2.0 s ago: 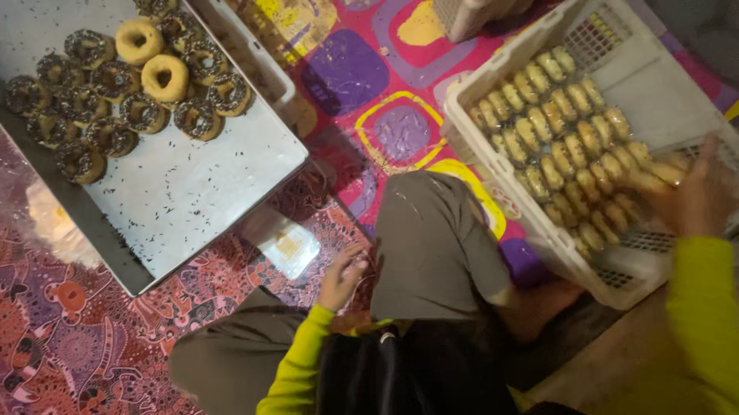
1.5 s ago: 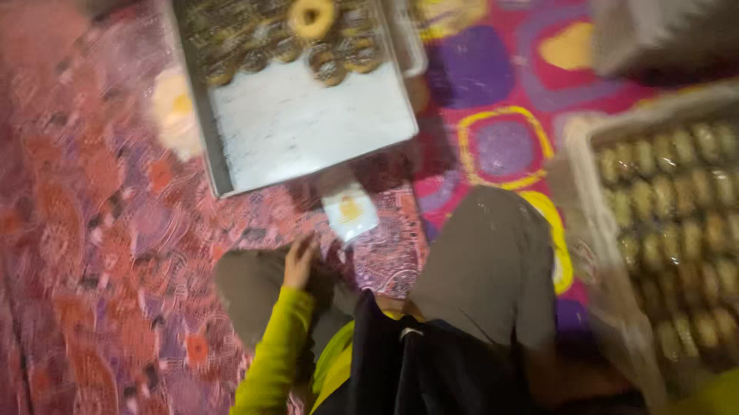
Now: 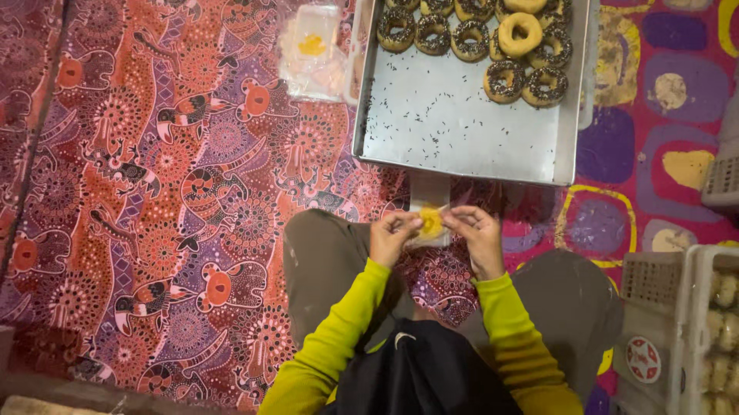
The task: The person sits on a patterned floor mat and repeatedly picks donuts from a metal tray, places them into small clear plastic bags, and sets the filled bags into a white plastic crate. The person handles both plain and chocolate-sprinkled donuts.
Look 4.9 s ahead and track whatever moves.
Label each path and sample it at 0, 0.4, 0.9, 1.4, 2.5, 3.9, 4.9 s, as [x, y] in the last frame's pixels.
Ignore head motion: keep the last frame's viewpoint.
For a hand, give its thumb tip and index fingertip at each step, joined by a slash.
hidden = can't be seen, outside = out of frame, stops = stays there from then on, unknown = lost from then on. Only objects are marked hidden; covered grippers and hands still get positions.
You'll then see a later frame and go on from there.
sprinkled donut with plain golden underside: [520, 35] [520, 35] [522, 38] [467, 215] [453, 306] [325, 265] [487, 224]
clear plastic bag with yellow logo: [430, 224] [426, 221] [364, 192] [419, 171] [451, 285] [326, 264] [487, 224]
left hand: [415, 225]/[414, 220] [395, 235]/[379, 214] [341, 174]/[358, 161] [390, 147]/[414, 140] [443, 250]/[455, 248] [313, 280]/[312, 278] [419, 220]/[393, 197]
right hand: [453, 222]/[454, 215] [452, 230]/[443, 216] [517, 51]/[518, 45] [496, 214]/[468, 185] [484, 262]/[485, 243] [355, 259]/[354, 260] [399, 217]/[426, 185]

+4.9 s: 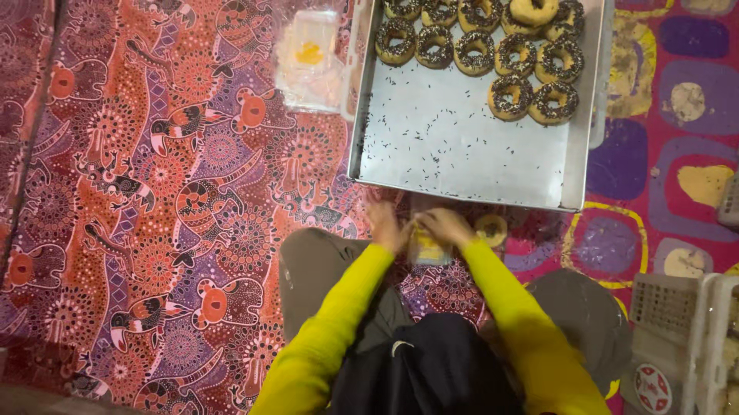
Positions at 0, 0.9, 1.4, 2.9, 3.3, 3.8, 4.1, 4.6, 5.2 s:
chocolate-sprinkled donut: [510, 97] [446, 236] [443, 266] [333, 279] [487, 239] [495, 235] stops
chocolate-sprinkled donut: [554, 103] [554, 103] [554, 103] [554, 103] [554, 103] [554, 103] [554, 103] [570, 117] [449, 244]
clear plastic bag with yellow logo: [430, 240] [424, 225] [444, 270] [332, 281] [487, 239] [495, 235] stops
clear plastic bag with yellow logo: hidden hidden hidden [428, 249] [428, 249] [430, 260] [407, 264] [420, 216] [444, 278]
left hand: [424, 224]/[397, 200] [393, 208]/[414, 197] [439, 252]/[419, 216] [322, 300]/[316, 296] [411, 252]/[403, 226] [417, 244]/[401, 194] [386, 223]/[408, 222] [389, 189]/[416, 185] [436, 218]/[431, 203]
right hand: [402, 223]/[430, 190] [445, 266]/[530, 209] [459, 253]/[453, 243] [354, 276]/[357, 285] [484, 230]/[500, 232] [426, 213]/[439, 202] [418, 293]/[415, 276] [527, 145]/[611, 57] [451, 272]/[524, 227]

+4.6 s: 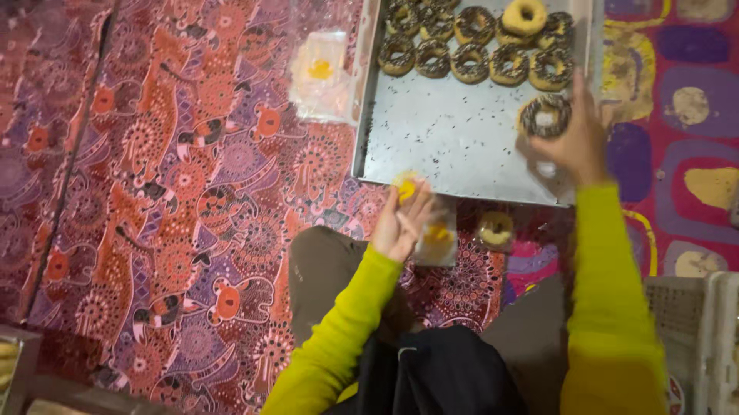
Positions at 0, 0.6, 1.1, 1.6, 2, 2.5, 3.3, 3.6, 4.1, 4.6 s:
chocolate-sprinkled donut: [545, 118] [438, 232] [434, 301] [390, 288] [361, 280] [474, 232] [496, 237] stops
chocolate-sprinkled donut: [396, 56] [396, 56] [396, 56] [396, 56] [396, 56] [396, 56] [396, 56] [396, 56] [404, 156] [436, 248]
clear plastic bag with yellow logo: [411, 202] [424, 237] [427, 308] [385, 293] [360, 285] [474, 233] [496, 237] stops
clear plastic bag with yellow logo: [438, 235] [438, 235] [438, 235] [438, 235] [438, 235] [438, 235] [428, 251] [344, 232] [358, 194] [407, 221]
left hand: [388, 190]/[413, 186] [428, 210]/[425, 198] [423, 255]/[437, 249] [442, 333]/[460, 321] [339, 286]/[344, 287] [411, 276]/[399, 246] [424, 231]/[385, 198] [323, 218]/[343, 213] [325, 186]/[351, 174] [393, 219]/[383, 196]
right hand: [511, 146]/[577, 66] [441, 255]/[501, 206] [450, 269]/[443, 249] [444, 329]/[436, 319] [384, 279]/[380, 272] [479, 234]/[495, 227] [423, 224]/[441, 203] [382, 229]/[371, 224] [399, 184]/[445, 96] [441, 264]/[515, 215]

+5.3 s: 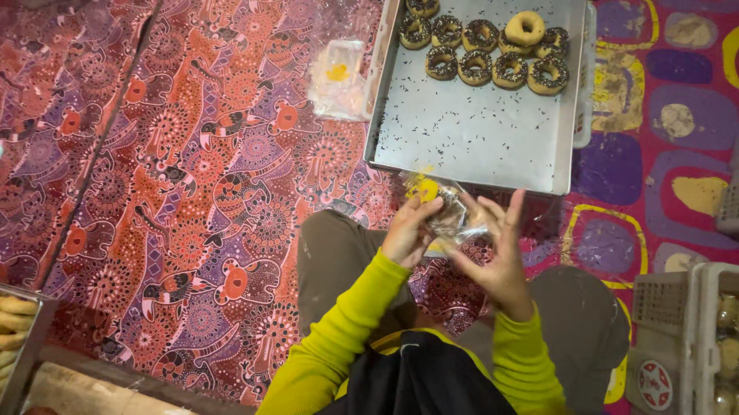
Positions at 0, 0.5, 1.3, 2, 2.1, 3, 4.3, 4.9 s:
chocolate-sprinkled donut: [493, 219] [493, 219] [493, 219] [493, 219] [493, 219] [654, 303] hidden hidden
chocolate-sprinkled donut: [445, 214] [445, 231] [454, 312] [368, 252] [345, 248] [641, 285] hidden hidden
clear plastic bag with yellow logo: [493, 219] [493, 219] [493, 219] [493, 219] [493, 219] [654, 303] hidden hidden
clear plastic bag with yellow logo: [438, 205] [443, 230] [454, 310] [368, 251] [345, 248] [651, 283] hidden hidden
left hand: [444, 204]/[448, 190] [441, 221]/[445, 206] [448, 287]/[454, 281] [348, 256]/[349, 256] [333, 272]/[331, 268] [477, 225]/[475, 223] [401, 211]/[400, 205] [410, 214]/[393, 201]
right hand: [452, 237]/[525, 184] [459, 218]/[456, 209] [459, 280]/[459, 266] [387, 254]/[386, 250] [368, 266]/[368, 260] [644, 330]/[656, 297] unknown

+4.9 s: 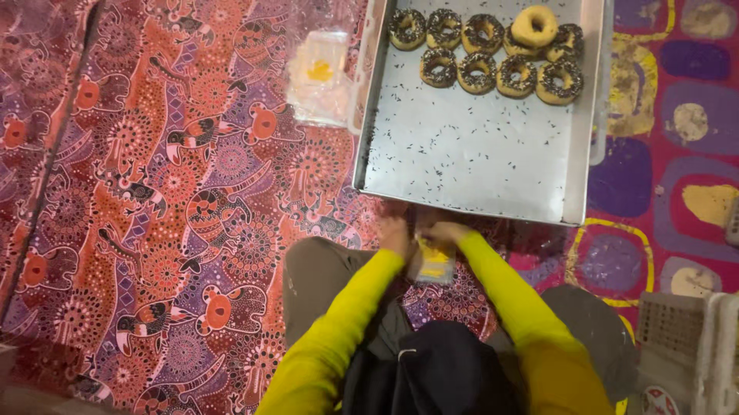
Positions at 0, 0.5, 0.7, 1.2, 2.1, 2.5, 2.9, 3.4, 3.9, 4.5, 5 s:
chocolate-sprinkled donut: [477, 74] [474, 71] [468, 119] [437, 250] [413, 303] [403, 325] [358, 305] [498, 252] stops
chocolate-sprinkled donut: [438, 68] [438, 68] [438, 68] [438, 68] [438, 68] [438, 68] [438, 68] [438, 68] [438, 68] [417, 169] [419, 247]
clear plastic bag with yellow logo: [434, 254] [362, 235] [386, 207] [422, 237] [408, 301] [403, 326] [358, 305] [498, 252] stops
clear plastic bag with yellow logo: hidden [436, 252] [436, 252] [436, 252] [436, 252] [436, 252] [436, 252] [430, 253] [405, 251] [349, 205] [403, 239]
left hand: [418, 240]/[399, 222] [340, 214]/[360, 205] [356, 193]/[377, 182] [422, 228]/[414, 209] [460, 393]/[477, 384] [367, 304]/[374, 302] [345, 319]/[341, 307] [421, 256]/[419, 210] [383, 240]/[391, 233] [323, 197]/[350, 185] [403, 230]/[392, 208]
right hand: [447, 220]/[453, 206] [460, 98]/[496, 31] [454, 142]/[520, 57] [447, 267]/[500, 213] [514, 323]/[507, 300] [413, 301]/[404, 296] [376, 307]/[380, 299] [452, 230]/[462, 222] [397, 287]/[405, 244] [402, 189]/[466, 110] [432, 272]/[489, 222]

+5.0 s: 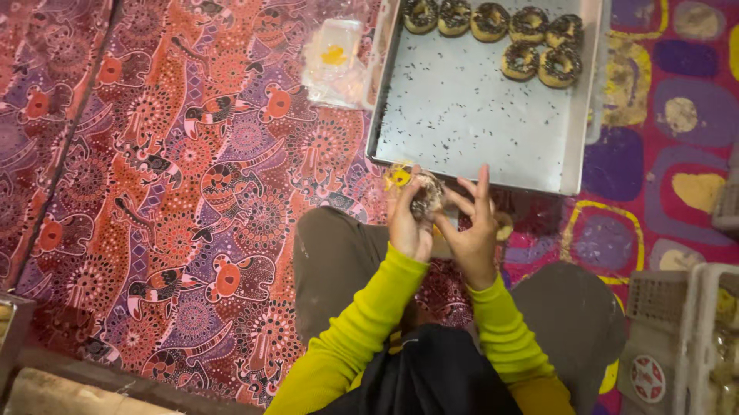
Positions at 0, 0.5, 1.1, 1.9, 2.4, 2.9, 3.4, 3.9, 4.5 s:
chocolate-sprinkled donut: [426, 197] [437, 217] [475, 307] [350, 265] [497, 216] [505, 212] [505, 212] hidden hidden
chocolate-sprinkled donut: [560, 67] [560, 67] [560, 67] [560, 67] [560, 67] [560, 67] [557, 62] [466, 200] [470, 253]
clear plastic bag with yellow logo: [412, 188] [441, 221] [483, 311] [353, 265] [497, 215] [505, 212] [505, 212] hidden hidden
clear plastic bag with yellow logo: [438, 228] [438, 228] [438, 228] [438, 228] [438, 228] [436, 221] [389, 191] [439, 188] [466, 252]
left hand: [411, 184]/[401, 166] [428, 197]/[429, 184] [468, 294]/[478, 283] [338, 280]/[332, 276] [424, 224]/[416, 190] [418, 204]/[402, 185] [369, 172]/[393, 165] [423, 179]/[432, 159] [456, 227]/[464, 219]
right hand: [437, 223]/[493, 172] [445, 232]/[486, 194] [535, 239]/[535, 220] [367, 269]/[369, 266] [461, 203]/[472, 201] [428, 213]/[424, 201] [537, 80]/[590, 13] [465, 226]/[538, 170] [493, 234]/[488, 223]

